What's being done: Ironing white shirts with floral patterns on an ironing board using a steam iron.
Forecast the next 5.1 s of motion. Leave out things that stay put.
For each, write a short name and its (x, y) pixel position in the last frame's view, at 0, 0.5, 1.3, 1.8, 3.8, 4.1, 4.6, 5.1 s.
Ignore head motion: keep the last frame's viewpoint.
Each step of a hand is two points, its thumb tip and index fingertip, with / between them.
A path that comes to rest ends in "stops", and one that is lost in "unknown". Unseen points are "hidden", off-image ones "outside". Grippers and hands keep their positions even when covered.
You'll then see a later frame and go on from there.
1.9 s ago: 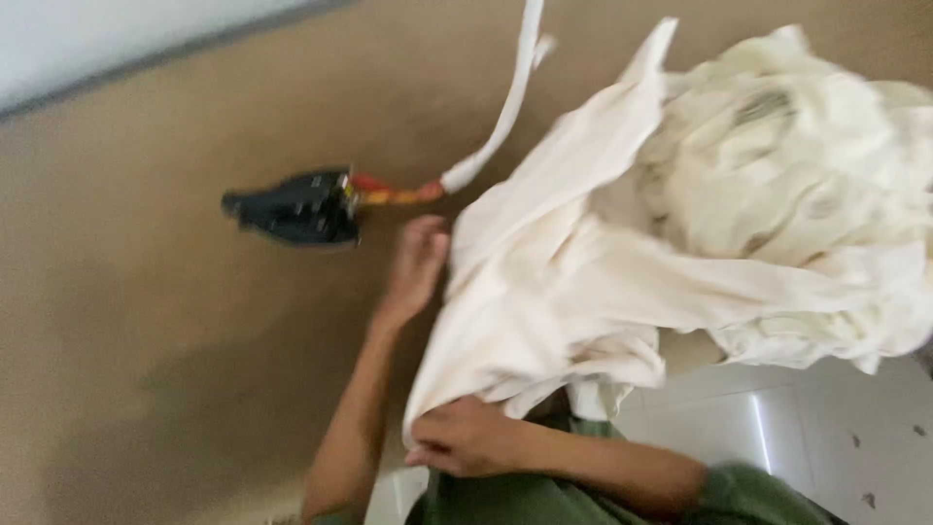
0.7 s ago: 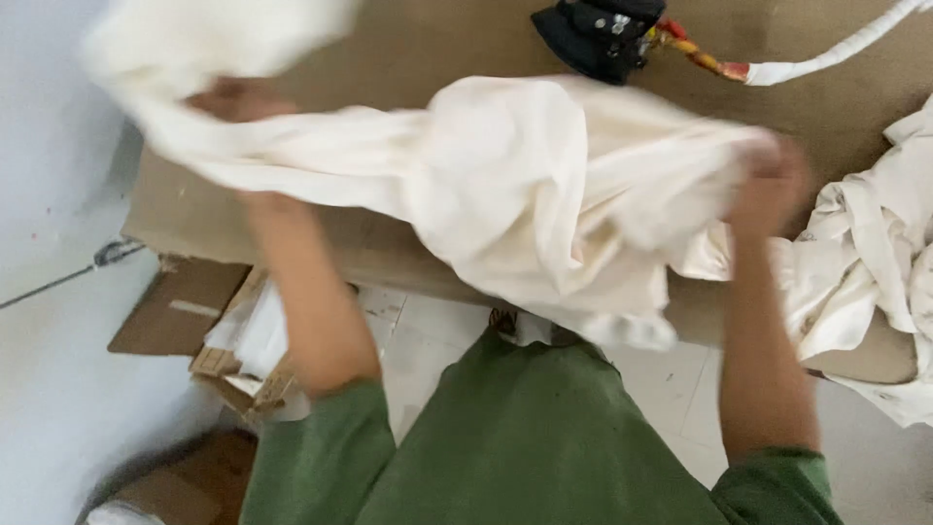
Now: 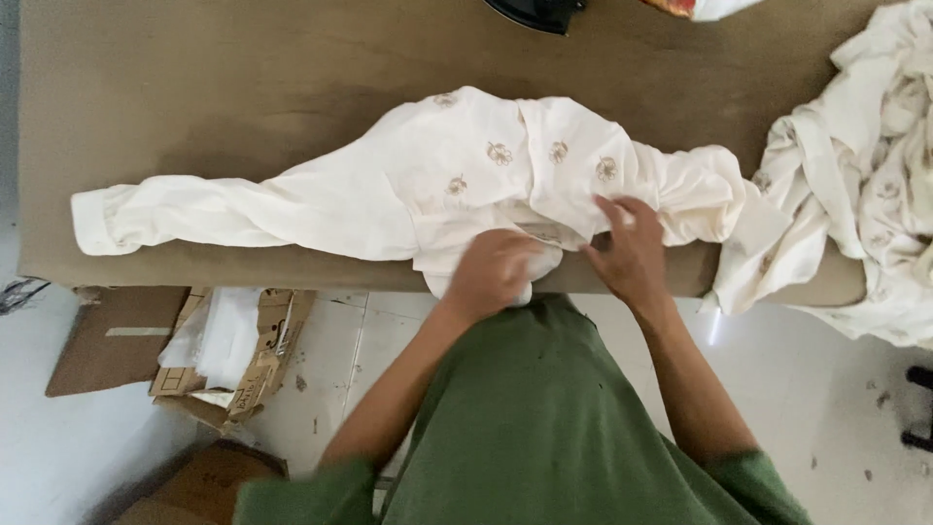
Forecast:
white floral shirt: (474, 182) (466, 194) (566, 311) (752, 469) (273, 456) (311, 247) (312, 214) (314, 197)
left hand: (539, 263)/(556, 251) (516, 187)/(522, 181) (751, 340)/(749, 327) (744, 359)/(805, 346) outside (161, 96)/(173, 127) (238, 145)/(215, 151) (232, 116)/(216, 150)
right hand: (582, 248)/(598, 197) (651, 241)/(658, 236) (594, 377)/(641, 323) (821, 515)/(845, 483) (585, 325)/(581, 319) (643, 180)/(646, 173) (632, 229)/(660, 229) (664, 134)/(678, 162)

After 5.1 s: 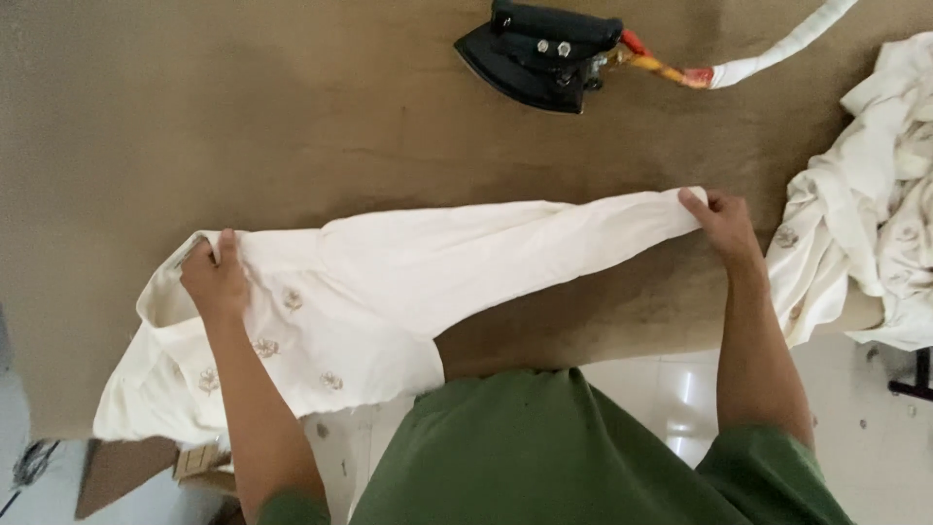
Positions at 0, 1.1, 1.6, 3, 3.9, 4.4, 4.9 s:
white floral shirt: (335, 314) (353, 299) (342, 302) (350, 292) (330, 291) (351, 292) (338, 296)
black steam iron: (536, 55) (536, 55) (536, 55) (536, 55) (514, 55) (700, 191) (639, 233)
left hand: (226, 231)/(216, 271) (230, 213)/(215, 248) (224, 206)/(220, 244) (588, 206)/(590, 176) (654, 205)/(656, 159) (648, 201)/(635, 147) (464, 292)/(478, 258)
right hand: (681, 193)/(697, 217) (712, 165)/(712, 167) (697, 161)/(699, 174) (691, 152)/(700, 165) (489, 26)/outside (698, 157)/(727, 163) (618, 252)/(626, 211)

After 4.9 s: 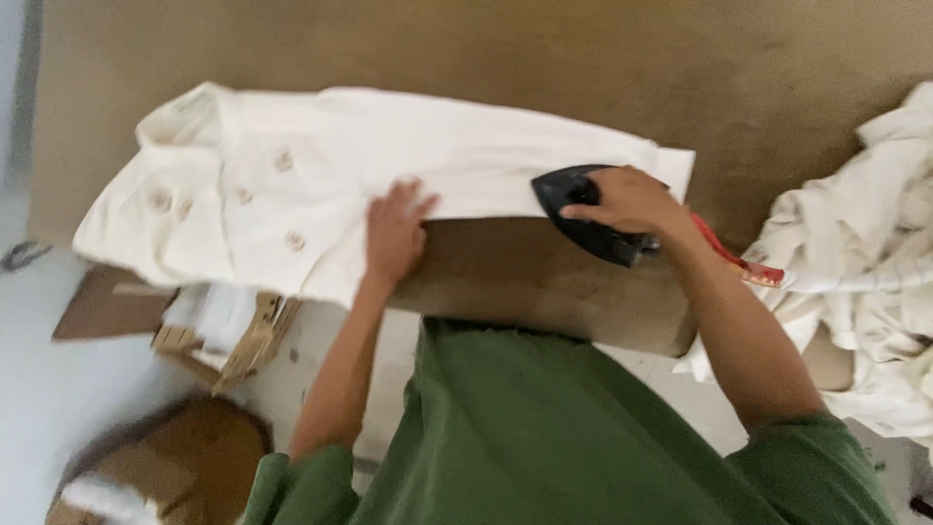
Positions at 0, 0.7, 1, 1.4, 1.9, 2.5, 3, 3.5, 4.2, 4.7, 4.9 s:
white floral shirt: (299, 190) (253, 172) (237, 164) (231, 167) (214, 171) (273, 175) (288, 165) (282, 178) (268, 253) (513, 299) (508, 378)
black steam iron: (595, 211) (547, 142) (469, 164) (347, 76) (327, 133) (618, 187) (757, 130) stops
left hand: (421, 229)/(442, 200) (251, 127)/(221, 114) (258, 106)/(245, 126) (224, 79)/(233, 101) (223, 73)/(216, 68) (413, 244)/(411, 224) (399, 205)/(396, 212) (387, 201)/(394, 204) (198, 246)/(165, 224) (286, 288)/(290, 261) (318, 306)/(328, 299)
right hand: (556, 212)/(587, 186) (507, 96)/(545, 107) (418, 146)/(465, 146) (289, 53)/(336, 40) (251, 133)/(299, 116) (579, 149)/(612, 166) (584, 214)/(589, 177) (632, 198)/(619, 191) (209, 225)/(244, 213) (656, 271)/(661, 282) unknown

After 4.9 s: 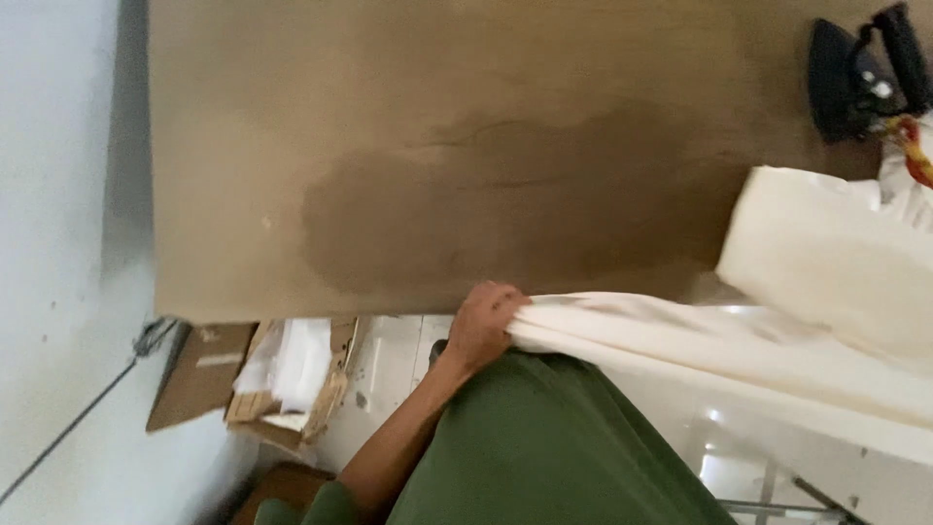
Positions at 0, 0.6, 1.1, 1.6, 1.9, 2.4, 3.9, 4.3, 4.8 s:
white floral shirt: (787, 328) (793, 208) (822, 127) (807, 129) (810, 124) (826, 109) (590, 207) (590, 207) (718, 186)
black steam iron: (863, 76) (863, 76) (863, 76) (863, 76) (863, 76) (865, 31) (345, 248) (403, 242) (542, 173)
left hand: (516, 314)/(527, 305) (375, 220)/(363, 229) (366, 227)/(358, 255) (353, 226)/(349, 239) (379, 220)/(363, 227) (377, 217)/(363, 222) (238, 240)/(232, 235) (314, 196)/(330, 184) (394, 225)/(375, 202)

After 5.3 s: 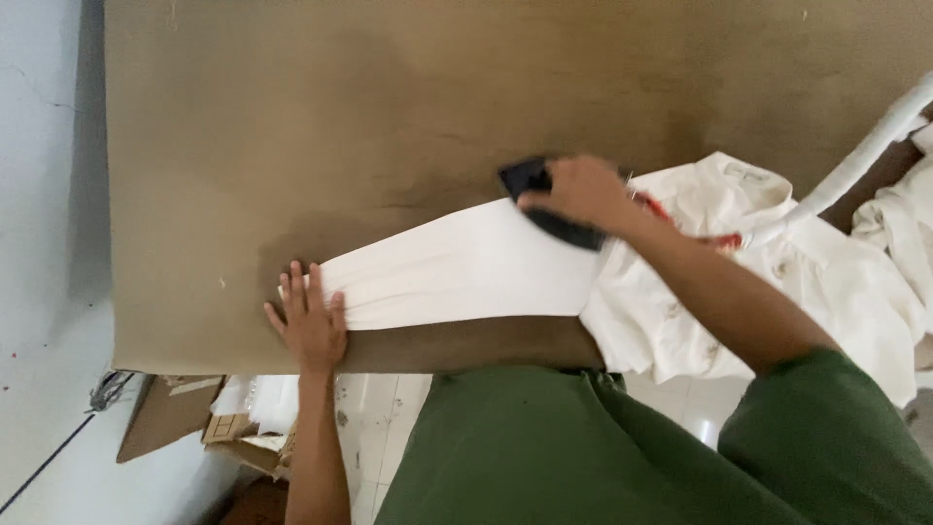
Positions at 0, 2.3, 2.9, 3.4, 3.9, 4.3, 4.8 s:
white floral shirt: (700, 284) (562, 307) (540, 262) (531, 267) (533, 263) (537, 258) (560, 273)
black steam iron: (561, 201) (602, 45) stops
left hand: (337, 293)/(311, 267) (326, 160)/(297, 142) (229, 268)/(192, 230) (375, 367)/(351, 355) (340, 360)/(332, 355) (354, 361)/(347, 363) (451, 254)/(440, 231)
right hand: (515, 199)/(556, 185) (739, 124)/(771, 111) (769, 378)/(729, 335) (681, 344)/(706, 345) (708, 347)/(710, 348) (728, 348)/(748, 348) (683, 231)/(696, 212)

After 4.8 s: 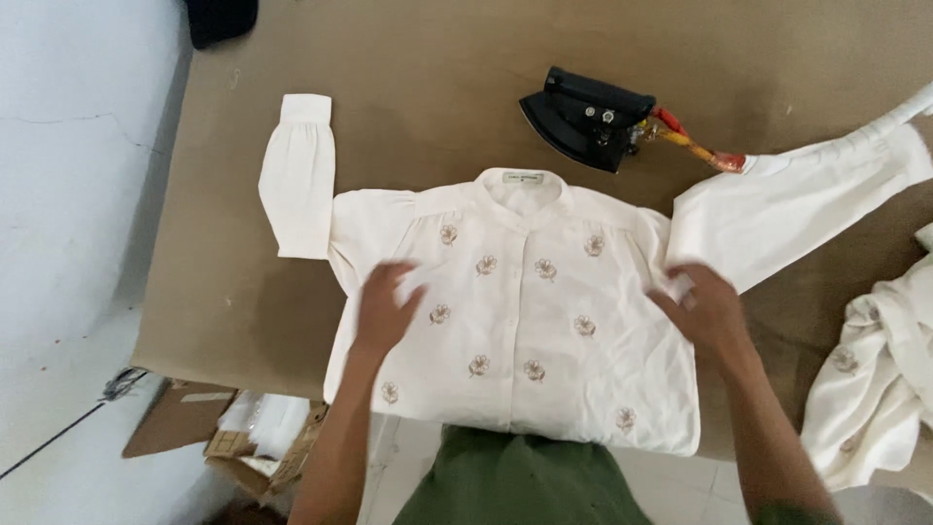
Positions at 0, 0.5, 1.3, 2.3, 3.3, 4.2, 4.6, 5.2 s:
white floral shirt: (518, 314) (521, 280) (503, 274) (488, 288) (486, 294) (457, 307) (513, 311) (532, 307)
black steam iron: (588, 120) (588, 120) (551, 101) (542, 299) (451, 242) (384, 335) (608, 381) (695, 382)
left hand: (420, 284)/(413, 263) (500, 188)/(489, 168) (459, 276)/(457, 261) (536, 218)/(521, 209) (463, 173)/(447, 175) (295, 358)/(298, 368) (494, 372)/(482, 376) (722, 252)/(709, 253)
right hand: (645, 288)/(662, 272) (552, 172)/(571, 171) (525, 90)/(548, 84) (523, 289)/(547, 298) (401, 245)/(425, 236) (326, 341)/(351, 326) (575, 372)/(595, 365) (674, 364)/(693, 364)

